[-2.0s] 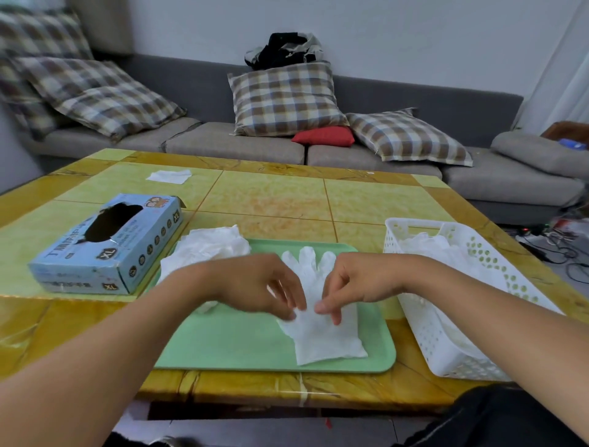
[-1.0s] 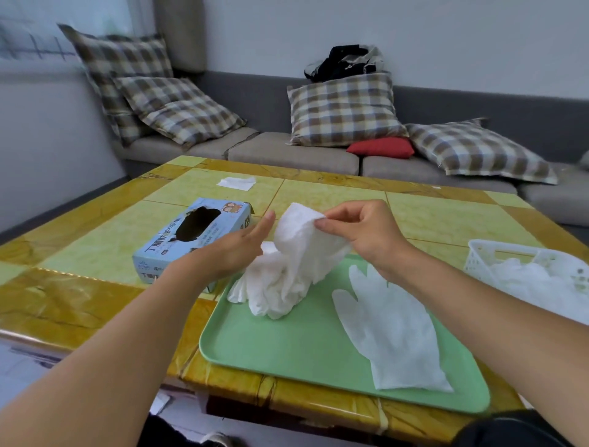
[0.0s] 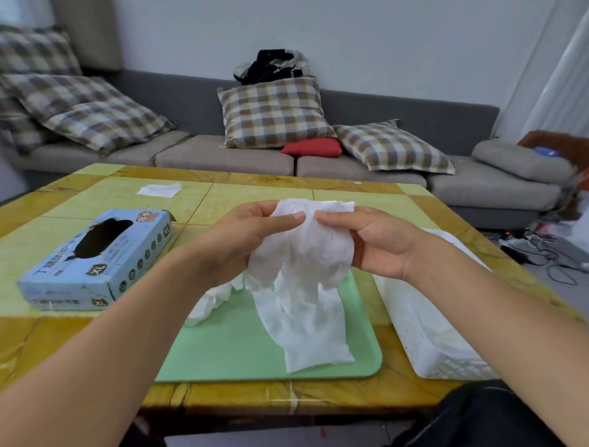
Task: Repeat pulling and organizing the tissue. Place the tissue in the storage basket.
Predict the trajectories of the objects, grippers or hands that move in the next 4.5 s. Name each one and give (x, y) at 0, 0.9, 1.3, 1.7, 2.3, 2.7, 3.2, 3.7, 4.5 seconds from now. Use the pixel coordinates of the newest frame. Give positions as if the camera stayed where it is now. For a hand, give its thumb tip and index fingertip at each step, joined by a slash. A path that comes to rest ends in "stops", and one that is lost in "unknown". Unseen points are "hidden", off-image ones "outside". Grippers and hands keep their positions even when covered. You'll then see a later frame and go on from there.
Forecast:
white disposable glove: (311, 328) (311, 328) (311, 328) (311, 356) (318, 273) (345, 240) (461, 212) (456, 252) (433, 296)
white disposable glove: (302, 251) (306, 276) (311, 292) (310, 301) (317, 264) (342, 232) (455, 206) (449, 249) (426, 291)
left hand: (302, 219)/(314, 220) (297, 310)/(302, 305) (298, 327)/(304, 330) (300, 344)/(297, 345) (309, 213)/(314, 219) (342, 181)/(347, 178) (463, 142)/(444, 149) (446, 285)/(436, 276) (427, 309)/(409, 285)
right hand: (315, 220)/(301, 222) (324, 301)/(321, 300) (325, 333)/(318, 333) (333, 356)/(327, 346) (346, 189)/(297, 222) (357, 200)/(343, 195) (489, 157)/(473, 161) (469, 282)/(459, 275) (438, 330)/(415, 273)

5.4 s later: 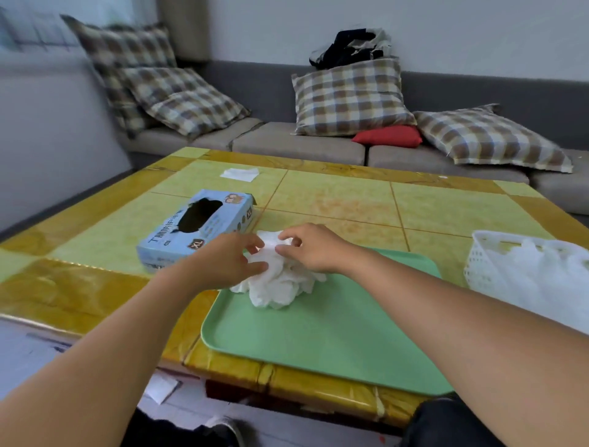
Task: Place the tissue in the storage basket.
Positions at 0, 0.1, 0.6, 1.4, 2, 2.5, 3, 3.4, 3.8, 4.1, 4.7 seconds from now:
white disposable glove: hidden (282, 266) (323, 305) (384, 235) (392, 232) (395, 287) (402, 332) stops
white disposable glove: hidden hidden hidden hidden hidden hidden hidden (279, 265) (304, 288) (352, 261) (395, 266)
left hand: (269, 265)/(265, 246) (275, 263)/(270, 239) (285, 238)/(256, 265) (381, 209)/(390, 216) (386, 191)/(393, 198) (379, 343)/(377, 326) (277, 213)/(277, 212) (248, 242)/(265, 233) (270, 253)/(273, 238) (301, 195)/(294, 231) (372, 238)/(380, 230)
right hand: (276, 248)/(279, 239) (275, 258)/(278, 252) (338, 297)/(342, 295) (398, 215)/(379, 221) (410, 204)/(400, 202) (421, 344)/(408, 330) (316, 254)/(312, 245) (282, 262)/(284, 260) (324, 291)/(323, 286) (357, 221)/(356, 224) (402, 231)/(399, 233)

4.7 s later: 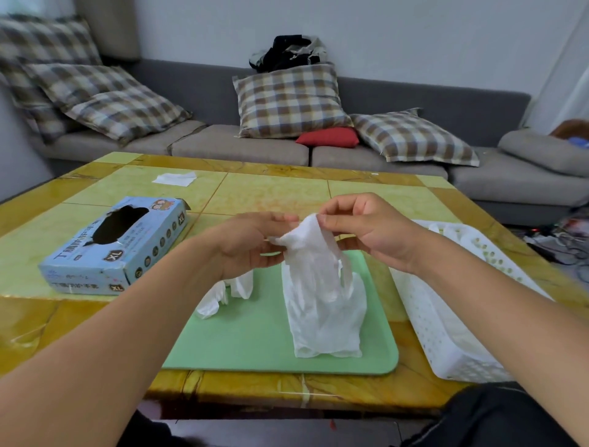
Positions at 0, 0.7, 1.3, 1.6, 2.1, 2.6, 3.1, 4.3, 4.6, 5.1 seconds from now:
white disposable glove: (327, 323) (327, 323) (327, 323) (327, 323) (327, 323) (327, 323) (327, 323) (438, 206) (488, 224) (467, 240)
white disposable glove: (315, 258) (321, 249) (324, 239) (325, 281) (323, 251) (321, 278) (320, 293) (433, 196) (482, 216) (466, 238)
left hand: (293, 234)/(302, 225) (310, 211)/(319, 216) (315, 210)/(319, 195) (317, 221)/(316, 223) (311, 266)/(315, 259) (304, 316)/(310, 308) (305, 338)/(309, 331) (411, 127)/(430, 133) (470, 139)/(484, 147) (452, 252)/(455, 253)
right hand: (316, 225)/(315, 227) (320, 200)/(312, 205) (337, 199)/(319, 201) (329, 225)/(323, 226) (338, 273)/(336, 270) (341, 320)/(339, 312) (344, 361)/(346, 341) (456, 135)/(436, 139) (504, 153)/(486, 154) (482, 261)/(474, 250)

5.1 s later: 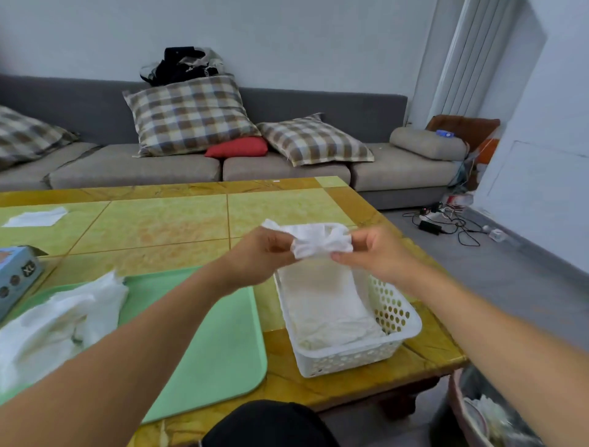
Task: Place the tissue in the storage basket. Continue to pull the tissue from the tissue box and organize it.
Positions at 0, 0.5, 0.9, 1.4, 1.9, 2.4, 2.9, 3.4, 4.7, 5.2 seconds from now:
white disposable glove: (318, 241) (328, 289) (317, 293) hidden hidden hidden hidden hidden hidden hidden
white disposable glove: (318, 240) (328, 281) (316, 285) hidden hidden hidden hidden hidden hidden hidden
white disposable glove: hidden hidden hidden hidden (53, 325) (42, 324) (99, 367) (151, 304) (179, 277) (176, 284)
left hand: (305, 255)/(309, 256) (307, 321)/(321, 315) (310, 301)/(295, 277) (113, 272)/(115, 270) (35, 359)/(39, 300) (19, 301)/(50, 304) (42, 315)/(50, 304) (96, 237)/(144, 277) (137, 224)/(153, 227) (146, 226)/(154, 244)
right hand: (334, 258)/(328, 248) (351, 331)/(348, 319) (324, 324)/(308, 269) (108, 281)/(115, 268) (30, 313)/(77, 307) (57, 302)/(57, 294) (126, 336)/(118, 331) (118, 272)/(134, 257) (166, 230)/(155, 234) (187, 236)/(186, 237)

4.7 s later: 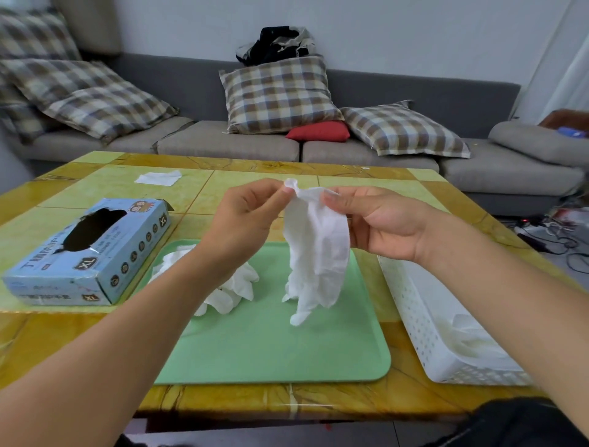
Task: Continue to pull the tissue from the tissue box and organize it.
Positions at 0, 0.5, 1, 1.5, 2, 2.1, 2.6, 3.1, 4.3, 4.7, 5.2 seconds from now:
white disposable glove: (318, 249) (299, 256) (308, 274) (318, 318) (320, 320) (314, 327) stops
white disposable glove: hidden hidden hidden hidden hidden hidden (205, 273) (254, 267) (312, 220) (318, 239) (316, 268)
left hand: (289, 190)/(301, 195) (282, 195)/(284, 214) (288, 285)/(296, 291) (314, 298)/(307, 278) (307, 312)/(301, 275) (279, 256)/(275, 245) (186, 241)/(181, 235) (196, 264)/(194, 254) (295, 186)/(316, 207) (312, 198)/(315, 201) (300, 230)/(302, 234)
right hand: (322, 199)/(302, 203) (319, 210)/(316, 211) (325, 300)/(315, 298) (309, 272)/(307, 263) (296, 279)/(288, 244) (271, 260)/(269, 245) (211, 264)/(209, 261) (268, 245)/(264, 250) (335, 186)/(328, 201) (337, 190)/(324, 206) (322, 226)/(315, 236)

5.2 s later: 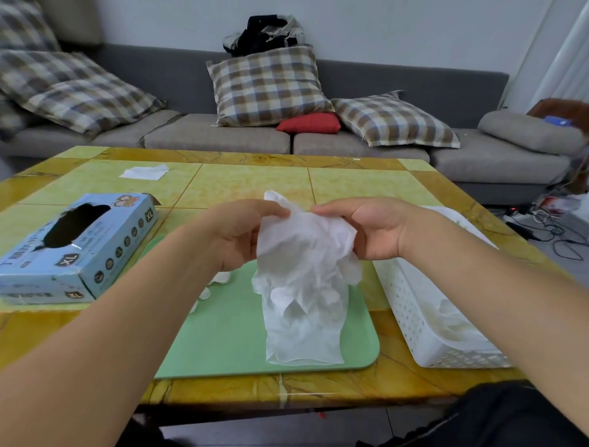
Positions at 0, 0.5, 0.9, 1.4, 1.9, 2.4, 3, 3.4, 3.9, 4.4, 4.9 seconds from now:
white disposable glove: (306, 332) (306, 332) (306, 332) (306, 332) (306, 332) (308, 357) (305, 355) (300, 312) (293, 250) (304, 231) (387, 180)
white disposable glove: (304, 258) (308, 227) (297, 258) (297, 282) (296, 288) (299, 289) (295, 285) (298, 302) (293, 244) (304, 223) (388, 171)
left hand: (287, 220)/(289, 225) (285, 232)/(293, 214) (273, 278)/(294, 279) (271, 311)/(290, 324) (298, 364)/(295, 341) (299, 347)/(298, 344) (300, 364)/(293, 348) (299, 338)/(292, 309) (281, 200)/(292, 217) (306, 175)/(304, 176) (366, 86)/(372, 133)
right hand: (309, 216)/(302, 226) (313, 249)/(311, 244) (317, 287)/(313, 282) (323, 344)/(316, 335) (315, 355)/(319, 343) (324, 361)/(326, 346) (322, 363)/(326, 349) (322, 308)/(319, 307) (308, 257)/(292, 241) (310, 173)/(295, 179) (423, 106)/(406, 116)

